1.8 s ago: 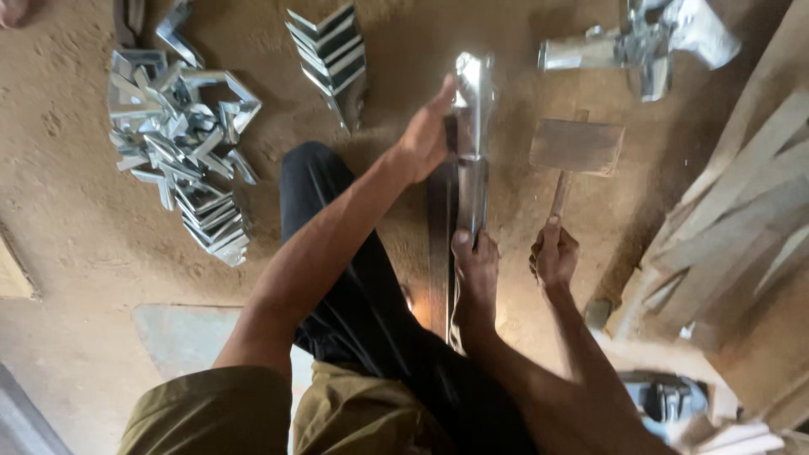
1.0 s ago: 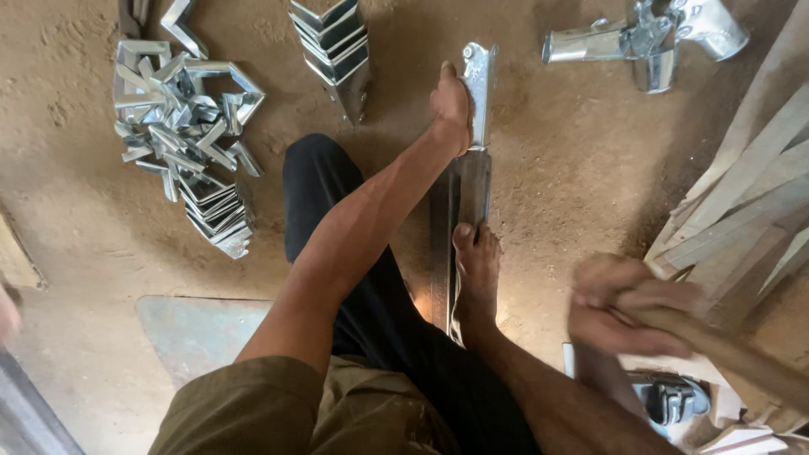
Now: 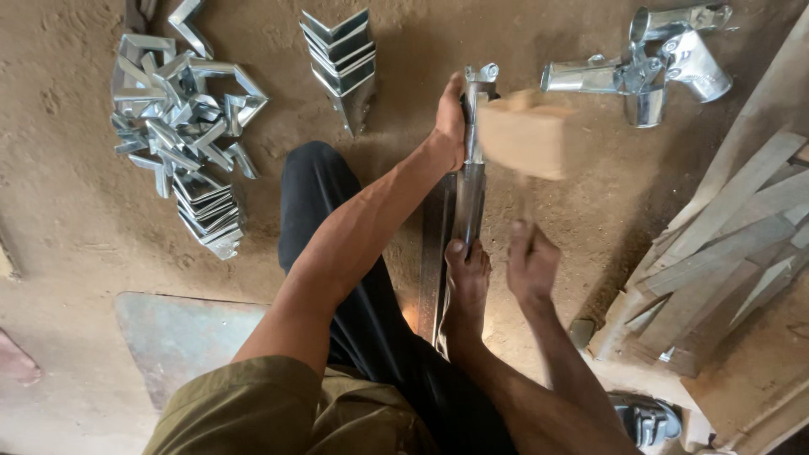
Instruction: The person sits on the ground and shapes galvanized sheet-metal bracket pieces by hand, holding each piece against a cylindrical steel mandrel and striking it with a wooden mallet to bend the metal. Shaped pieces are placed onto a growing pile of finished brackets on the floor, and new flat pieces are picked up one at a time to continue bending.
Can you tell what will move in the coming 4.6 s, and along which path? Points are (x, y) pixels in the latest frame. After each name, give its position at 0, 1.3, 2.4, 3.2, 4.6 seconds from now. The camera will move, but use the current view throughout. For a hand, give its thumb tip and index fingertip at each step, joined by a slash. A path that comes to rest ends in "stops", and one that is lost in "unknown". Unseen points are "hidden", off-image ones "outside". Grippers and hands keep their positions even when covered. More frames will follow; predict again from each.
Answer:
wooden mallet: (523, 142) (573, 221) (653, 124) (529, 105) (543, 205)
galvanized sheet-metal bracket: hidden (376, 131) (460, 139) (464, 128) (478, 124)
left hand: (452, 72)/(495, 106) (403, 128)/(350, 56) (435, 43)/(473, 85) (439, 32)/(502, 70) (430, 78)/(452, 114)
right hand: (528, 241)/(516, 244) (542, 266)/(538, 274) (577, 187)/(551, 204) (542, 174)/(522, 201) (546, 263)/(531, 261)

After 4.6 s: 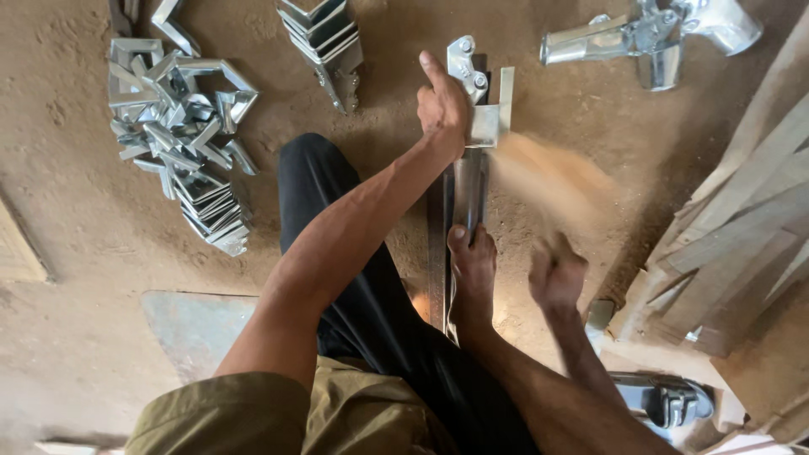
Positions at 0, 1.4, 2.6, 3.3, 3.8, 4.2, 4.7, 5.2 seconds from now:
wooden mallet: (551, 183) (669, 165) (595, 150) (627, 245) (560, 196) (563, 190) (713, 217) (676, 233)
galvanized sheet-metal bracket: hidden hidden hidden hidden hidden (320, 74) (471, 124) (466, 123)
left hand: (425, 56)/(453, 92) (433, 51)/(502, 83) (435, 52)/(501, 87) (448, 57)/(492, 94) outside (350, 79)/(249, 29) (451, 39)/(447, 65) (416, 16)/(429, 61)
right hand: (556, 245)/(541, 243) (588, 246)/(566, 254) (565, 242)/(550, 247) (545, 229)/(537, 231) (527, 241)/(525, 266) (533, 247)/(534, 264) (611, 257)/(594, 240) (559, 179)/(544, 181)

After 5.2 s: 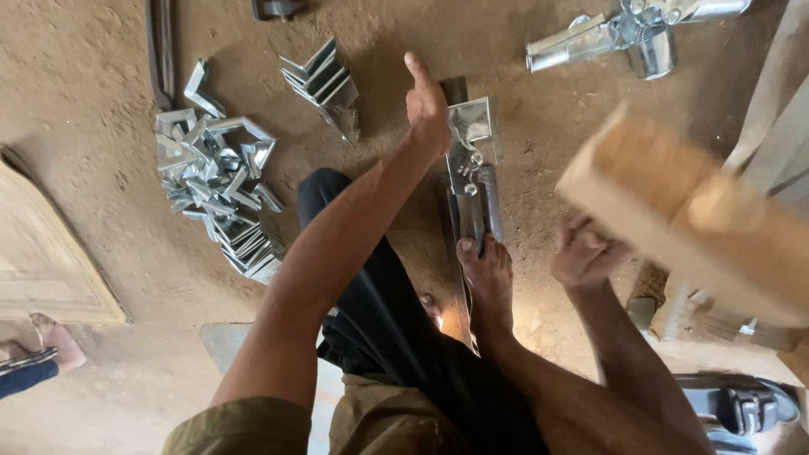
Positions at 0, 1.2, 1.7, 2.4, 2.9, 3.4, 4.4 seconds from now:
wooden mallet: (695, 221) (538, 80) (588, 154) (602, 198) (585, 182) (562, 186) (563, 133)
galvanized sheet-metal bracket: (470, 136) (465, 122) (471, 132) (456, 75) (480, 106) (483, 107) (471, 106)
left hand: (405, 48)/(428, 84) (440, 24)/(513, 59) (477, 79)/(455, 87) (462, 152)/(498, 114) (428, 75)/(434, 80) (419, 79)/(448, 104) (444, 70)/(499, 83)
right hand: (562, 180)/(551, 183) (544, 150)/(534, 164) (560, 205)/(541, 231) (573, 246)/(564, 269) (563, 244)/(559, 262) (569, 251)/(556, 260) (553, 202)/(539, 220)

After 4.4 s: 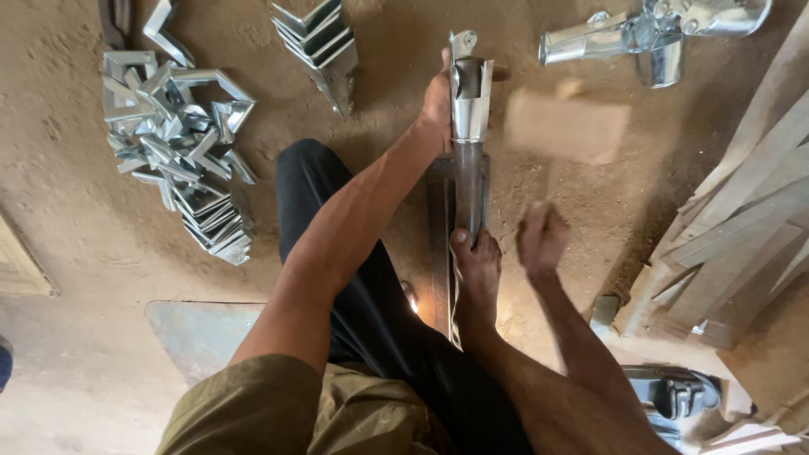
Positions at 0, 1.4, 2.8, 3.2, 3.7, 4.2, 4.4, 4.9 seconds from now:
wooden mallet: (566, 131) (564, 193) (565, 140) (554, 203) (570, 176) (571, 129) (707, 202) (702, 170)
galvanized sheet-metal bracket: (469, 91) (471, 95) (476, 41) hidden hidden hidden hidden hidden
galvanized sheet-metal bracket: hidden hidden hidden hidden (305, 71) (465, 126) stops
nested stack of angled sheet-metal blanks: (317, 49) (317, 49) (317, 49) (329, 23) (320, 13) stops
left hand: (445, 49)/(500, 71) (437, 67)/(462, 89) outside/(494, 26) (380, 16)/outside (329, 79)/(238, 36) (480, 101)/(430, 58) (449, 41)/(458, 73) (413, 18)/(422, 62)
right hand: (549, 200)/(531, 216) (549, 246)/(535, 249) (534, 214)/(524, 223) (532, 247)/(527, 270) (548, 244)/(542, 261) (573, 230)/(561, 238) (620, 260)/(601, 252) (608, 193)/(576, 208)

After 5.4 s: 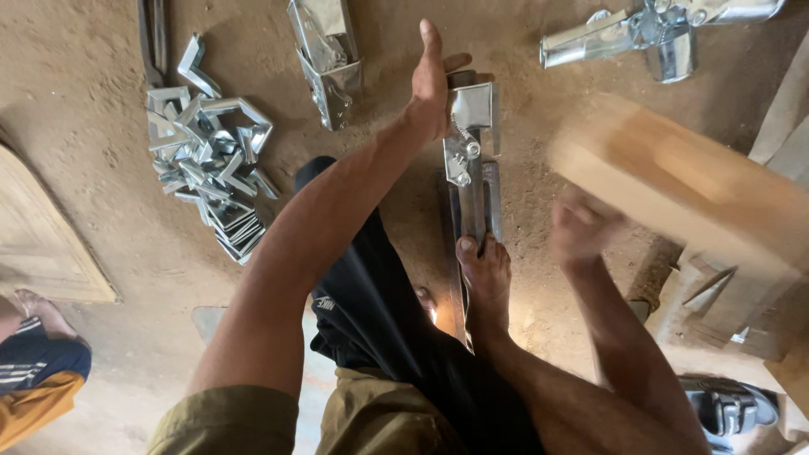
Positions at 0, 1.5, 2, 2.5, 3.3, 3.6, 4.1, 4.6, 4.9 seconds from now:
wooden mallet: (683, 187) (602, 188) (607, 164) (623, 157) (550, 133) (583, 159) (554, 154) (584, 163) (570, 164)
galvanized sheet-metal bracket: (466, 126) (470, 62) (482, 100) (479, 100) (470, 95) (475, 102) (480, 99) (475, 103) (473, 99)
left hand: (422, 29)/(471, 60) (475, 136)/(479, 95) (433, 64)/(433, 68) (422, 68)/(456, 93) (442, 55)/(509, 84) (428, 74)/(475, 102) (443, 72)/(468, 99) (443, 82)/(464, 104) (435, 62)/(482, 82)
right hand: (566, 167)/(560, 195) (580, 243)/(564, 273) (587, 246)/(571, 262) (581, 239)/(562, 251) (547, 189)/(533, 213) (570, 209)/(558, 234) (554, 240)/(543, 253) (553, 229)/(543, 247) (546, 238)/(538, 255)

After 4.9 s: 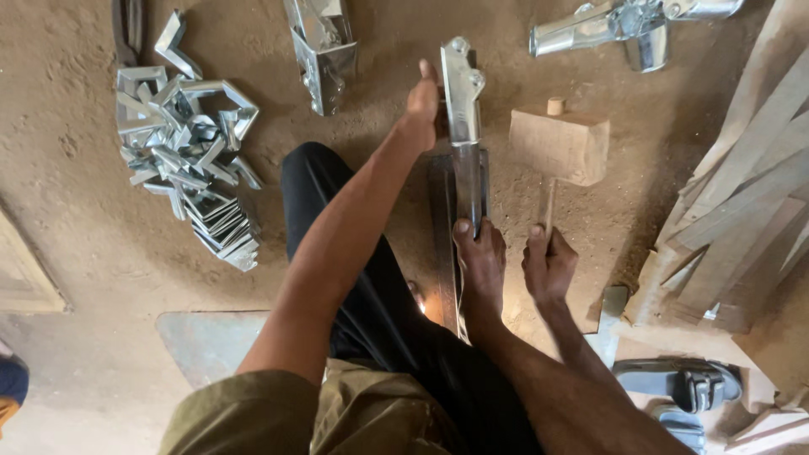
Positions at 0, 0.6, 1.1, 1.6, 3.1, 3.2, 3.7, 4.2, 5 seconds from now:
wooden mallet: (557, 152) (507, 122) (539, 138) (543, 184) (522, 90) (570, 49) (562, 89) (585, 175) (735, 386)
galvanized sheet-metal bracket: (461, 91) (461, 90) (463, 14) hidden hidden hidden hidden hidden hidden
galvanized sheet-metal bracket: (326, 76) (326, 76) (326, 76) (318, 76) (455, 123) (457, 113) (461, 104) (483, 32) (470, 87)
left hand: (425, 53)/(469, 76) (435, 59)/(478, 83) outside/(488, 7) (327, 92)/(317, 72) (405, 6)/(450, 38) (408, 5)/(460, 37) (418, 4)/(492, 28) (479, 75)/(459, 33) (411, 48)/(437, 82)
right hand: (537, 223)/(528, 241) (535, 221)/(523, 228) (530, 206)/(525, 228) (535, 241)/(529, 263) (540, 153)/(534, 182) (559, 153)/(540, 177) (551, 143)/(537, 177) (565, 230)/(548, 261) (584, 244)/(561, 259)

